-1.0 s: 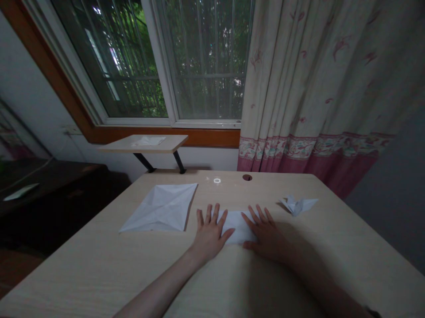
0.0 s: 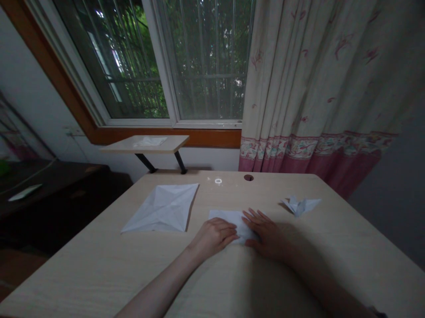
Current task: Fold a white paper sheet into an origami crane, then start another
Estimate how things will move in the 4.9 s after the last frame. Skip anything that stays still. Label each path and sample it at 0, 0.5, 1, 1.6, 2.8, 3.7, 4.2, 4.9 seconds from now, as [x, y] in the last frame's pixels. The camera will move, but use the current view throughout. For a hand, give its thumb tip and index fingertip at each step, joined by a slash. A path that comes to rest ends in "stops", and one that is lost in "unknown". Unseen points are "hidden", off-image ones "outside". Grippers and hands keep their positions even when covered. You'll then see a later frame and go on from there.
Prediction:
white square paper sheet: [238, 226] [240, 226] [240, 233] [239, 230] [239, 225] [239, 224] [242, 225] [244, 235]
left hand: [239, 238]/[239, 234] [229, 228]/[236, 225] [220, 223]/[230, 213] [216, 219]/[224, 212] [227, 227]/[232, 220] [238, 255]/[236, 220] [240, 255]/[237, 219] [238, 237]/[239, 217]
right hand: [245, 243]/[242, 220] [256, 229]/[244, 225] [261, 227]/[251, 224] [261, 219]/[253, 208] [255, 219]/[257, 205] [259, 218]/[256, 208] [259, 216]/[253, 203] [258, 219]/[247, 208]

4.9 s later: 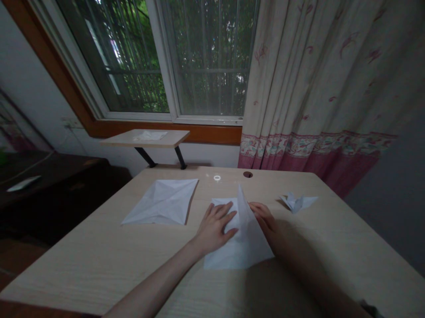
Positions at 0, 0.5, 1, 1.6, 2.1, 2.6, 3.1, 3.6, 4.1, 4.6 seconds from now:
white square paper sheet: [242, 230] [230, 230] [226, 230] [227, 231] [230, 232] [230, 232] [230, 232] [230, 232] [233, 247] [233, 247]
left hand: [236, 231]/[237, 212] [214, 204]/[218, 193] [212, 203]/[216, 193] [223, 213]/[227, 205] [228, 222]/[232, 211] [228, 222]/[231, 210] [228, 222]/[231, 210] [229, 223]/[232, 211] [233, 235]/[238, 217] [233, 236]/[239, 218]
right hand: [256, 215]/[246, 203] [246, 228]/[238, 209] [239, 236]/[231, 215] [240, 234]/[231, 223] [250, 226]/[238, 221] [249, 232]/[249, 233] [245, 250]/[249, 246] [239, 261]/[250, 250] [240, 241]/[251, 243] [248, 222]/[256, 228]

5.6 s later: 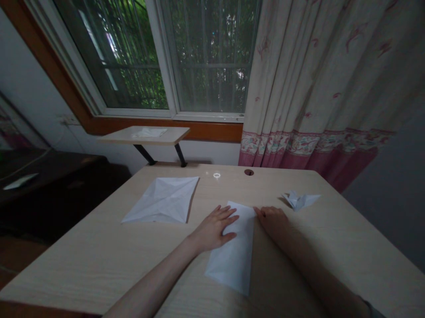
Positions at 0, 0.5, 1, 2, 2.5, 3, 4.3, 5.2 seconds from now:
white square paper sheet: [236, 245] [241, 236] [237, 225] [232, 218] [233, 218] [236, 219] [237, 210] [240, 215]
left hand: [236, 238]/[240, 218] [233, 224]/[237, 213] [227, 215]/[229, 207] [220, 205]/[223, 202] [213, 206]/[220, 196] [216, 208]/[214, 190] [234, 231]/[241, 219] [237, 232]/[238, 233]
right hand: [258, 209]/[260, 215] [257, 211]/[258, 218] [249, 222]/[242, 222] [242, 242]/[234, 223] [248, 230]/[239, 224] [255, 222]/[247, 206] [265, 206]/[261, 207] [267, 204]/[265, 197]

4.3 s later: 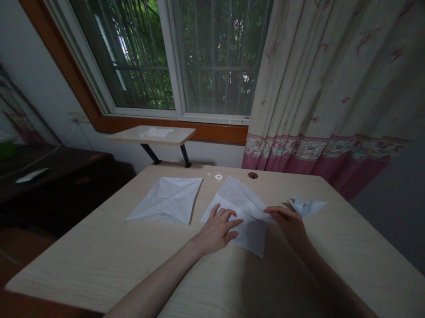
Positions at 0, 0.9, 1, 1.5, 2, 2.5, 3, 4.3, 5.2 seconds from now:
white square paper sheet: [240, 214] [243, 219] [243, 221] [242, 222] [241, 221] [242, 221] [243, 223] [241, 238] [240, 238]
left hand: [237, 235]/[244, 223] [240, 236]/[241, 237] [240, 235]/[240, 237] [228, 218]/[232, 210] [226, 218]/[227, 203] [222, 215]/[221, 191] [225, 210]/[226, 197] [227, 209]/[233, 217] [233, 228]/[240, 221]
right hand: [270, 211]/[265, 212] [272, 209]/[269, 202] [272, 210]/[269, 203] [266, 216]/[264, 203] [262, 213]/[264, 216] [266, 212]/[264, 214] [265, 211]/[260, 210] [257, 222]/[249, 222] [251, 237]/[242, 224]

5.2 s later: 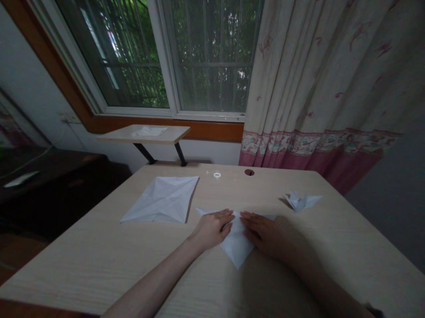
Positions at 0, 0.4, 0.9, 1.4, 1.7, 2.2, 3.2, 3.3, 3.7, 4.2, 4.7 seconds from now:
left hand: [230, 225]/[236, 218] [233, 225]/[238, 212] [232, 225]/[235, 210] [236, 229]/[231, 207] [236, 229]/[229, 206] [237, 230]/[234, 209] [237, 230]/[234, 207] [237, 230]/[235, 209] [236, 230]/[234, 211] [230, 220]/[234, 211] [229, 214]/[233, 211]
right hand: [248, 233]/[238, 220] [248, 228]/[239, 213] [248, 228]/[240, 214] [247, 228]/[241, 212] [246, 228]/[243, 210] [245, 228]/[243, 211] [245, 227]/[246, 208] [246, 227]/[244, 210] [247, 224]/[242, 211] [244, 233]/[239, 211] [247, 254]/[238, 218]

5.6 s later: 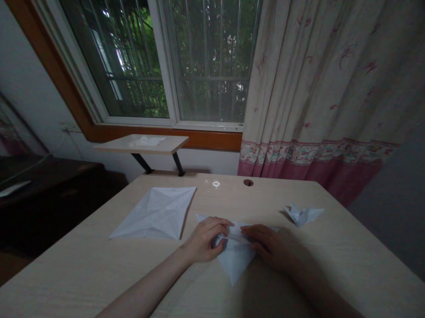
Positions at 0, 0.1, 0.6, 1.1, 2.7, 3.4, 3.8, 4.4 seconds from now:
white square paper sheet: [236, 249] [235, 247] [233, 248] [235, 243] [239, 235] [238, 235] [238, 235] [230, 240]
left hand: [222, 240]/[227, 238] [221, 237]/[227, 236] [220, 230]/[226, 227] [214, 221]/[220, 213] [233, 246]/[234, 224] [233, 247]/[234, 224] [233, 255]/[236, 223] [227, 225]/[228, 208]
right hand: [250, 244]/[241, 234] [250, 246]/[241, 234] [257, 235]/[247, 228] [258, 226]/[253, 214] [261, 221]/[260, 215] [266, 217]/[268, 204] unknown

